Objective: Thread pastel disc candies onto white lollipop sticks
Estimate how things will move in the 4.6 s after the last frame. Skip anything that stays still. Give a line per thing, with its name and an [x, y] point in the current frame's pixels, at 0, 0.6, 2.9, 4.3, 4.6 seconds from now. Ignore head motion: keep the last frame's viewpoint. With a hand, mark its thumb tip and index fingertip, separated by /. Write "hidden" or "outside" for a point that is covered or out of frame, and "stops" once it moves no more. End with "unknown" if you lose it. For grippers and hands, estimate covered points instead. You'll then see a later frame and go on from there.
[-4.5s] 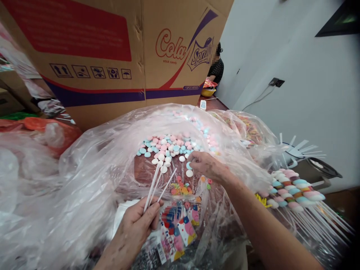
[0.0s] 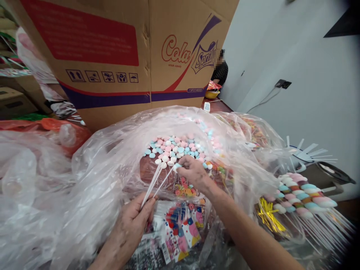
bunch of white lollipop sticks: [152, 185] [169, 189] [175, 194] [173, 188] [136, 114]
white stick threaded with candies: [164, 181] [175, 187] [183, 198] [185, 191] [164, 124]
blue and white disc candy: [177, 167] [189, 171] [181, 199] [183, 193] [160, 128]
left hand: [156, 198]/[153, 216] [165, 200]/[167, 211] [176, 208]/[176, 218] [176, 204]/[178, 213] [157, 144]/[163, 143]
right hand: [176, 169]/[177, 168] [190, 170]/[191, 169] [218, 190]/[213, 193] [190, 189]/[183, 192] [196, 152]/[191, 141]

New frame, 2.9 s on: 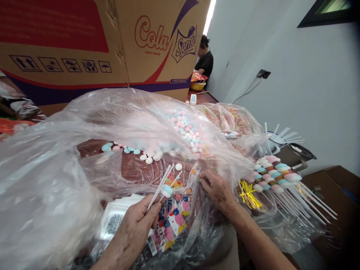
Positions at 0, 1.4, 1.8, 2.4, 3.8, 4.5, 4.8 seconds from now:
bunch of white lollipop sticks: [160, 187] [156, 182] [97, 105] [118, 115] [133, 179] [134, 181] [135, 182]
white stick threaded with candies: [168, 191] [168, 183] [134, 115] [128, 119] [147, 177] [148, 179] [149, 181]
large clear plastic candy bag: [155, 131] [155, 131] [160, 125] [163, 121] [158, 124] stops
blue and white disc candy: [166, 191] [166, 186] [130, 119] [126, 121] [146, 179] [147, 182] [147, 183]
left hand: [160, 201]/[161, 210] [158, 197]/[162, 205] [128, 138]/[135, 136] [128, 130]/[128, 132] [144, 189]/[144, 208] [145, 191]/[146, 207] [146, 194]/[146, 202]
right hand: [203, 179]/[199, 182] [174, 181]/[168, 185] [180, 144]/[176, 134] [201, 123]/[198, 127] [174, 148]/[167, 143] [180, 157]/[171, 154] [178, 155]/[174, 155]

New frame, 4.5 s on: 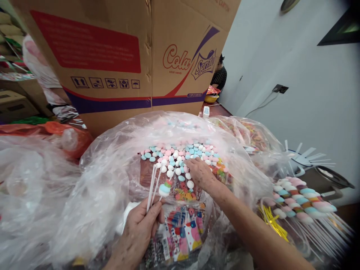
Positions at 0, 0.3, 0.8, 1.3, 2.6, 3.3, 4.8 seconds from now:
bunch of white lollipop sticks: [152, 188] [153, 190] [155, 193] [152, 192] [150, 191] hidden [162, 193]
white stick threaded with candies: [165, 188] [166, 191] [168, 193] [165, 192] [162, 194] hidden [172, 192]
blue and white disc candy: [164, 191] [164, 192] [166, 195] [163, 195] [160, 195] hidden [168, 197]
pink disc candy: hidden hidden hidden hidden hidden [179, 175] [177, 185]
left hand: [163, 200]/[162, 216] [163, 203]/[162, 211] [164, 207]/[163, 213] [161, 207]/[161, 210] [159, 207]/[159, 218] unknown
right hand: [193, 168]/[185, 165] [193, 166]/[188, 166] [189, 173]/[186, 172] [184, 179]/[179, 180] [187, 172]/[186, 173] [181, 178]/[176, 177] [179, 188]/[173, 178]

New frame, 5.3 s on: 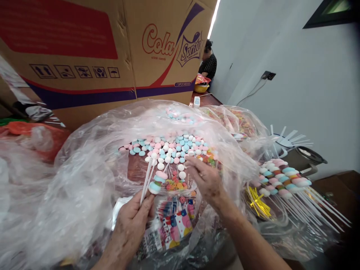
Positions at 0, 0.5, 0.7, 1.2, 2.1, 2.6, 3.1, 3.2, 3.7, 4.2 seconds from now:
bunch of white lollipop sticks: [147, 181] [150, 183] [150, 184] [166, 188] [149, 189] [149, 189] [152, 189] [153, 188] [161, 188] [164, 185]
white stick threaded with candies: [157, 182] [160, 186] [161, 187] [171, 190] [160, 190] [159, 191] [162, 191] [163, 190] [166, 190] [169, 190]
blue and white disc candy: [155, 188] [156, 192] [157, 193] [166, 197] [156, 197] [155, 198] [157, 197] [158, 197] [160, 198] [164, 195]
pink disc candy: [161, 175] [164, 178] [165, 179] [176, 185] [165, 183] [164, 184] [166, 184] [167, 184] [170, 185] [173, 184]
right hand: [187, 170]/[180, 166] [195, 170]/[193, 171] [195, 171]/[190, 172] [188, 171]/[187, 170] [191, 162]/[187, 161] [192, 166]/[188, 165] [185, 173]/[181, 173] [184, 175]/[181, 175] [183, 170]/[182, 169] [185, 170]/[184, 167]

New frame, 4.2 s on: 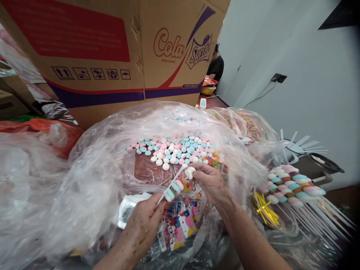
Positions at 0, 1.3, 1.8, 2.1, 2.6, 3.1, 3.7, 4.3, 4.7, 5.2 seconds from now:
bunch of white lollipop sticks: [170, 185] [164, 181] [165, 182] [166, 183] [166, 184] [158, 184] [152, 185] stops
white stick threaded with candies: [174, 190] [175, 183] [298, 164] [302, 174] hidden hidden hidden hidden hidden hidden
white disc candy: [190, 173] [179, 173] hidden hidden hidden hidden hidden hidden hidden hidden
left hand: [166, 197]/[173, 197] [174, 197]/[170, 204] unknown
right hand: [192, 172]/[191, 168] [183, 179]/[176, 166] [294, 166]/[283, 151] [313, 173]/[301, 166] [230, 176]/[223, 172] [186, 177]/[183, 180] [184, 163]/[180, 162] [191, 172]/[189, 173] [189, 167]/[188, 169] [194, 171]/[191, 171]

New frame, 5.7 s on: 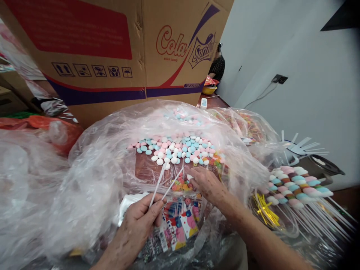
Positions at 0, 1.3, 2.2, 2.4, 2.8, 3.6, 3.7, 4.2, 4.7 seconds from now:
bunch of white lollipop sticks: [157, 185] [167, 186] [169, 185] [169, 184] [168, 183] [160, 183] [161, 183] [158, 177] [148, 224]
stack of printed candy wrappers: [173, 224] [173, 224] [173, 224] [173, 224] [173, 224] [173, 224] [173, 217] [169, 219] [163, 218]
pale pink disc candy: [190, 177] [192, 170] [189, 171] [188, 173] [176, 186] [170, 182] [171, 180] [167, 171] [161, 224]
left hand: [165, 199]/[166, 210] [166, 199]/[168, 211] [167, 199]/[170, 209] [167, 199]/[170, 207] [168, 198]/[171, 207] [161, 197]/[163, 204] [161, 194]/[163, 201] [160, 183]/[163, 186] [154, 244]/[152, 260]
right hand: [192, 178]/[185, 175] [192, 168]/[189, 165] [189, 172]/[185, 165] [188, 176]/[182, 169] [177, 188]/[169, 178] [207, 189]/[200, 184] stops

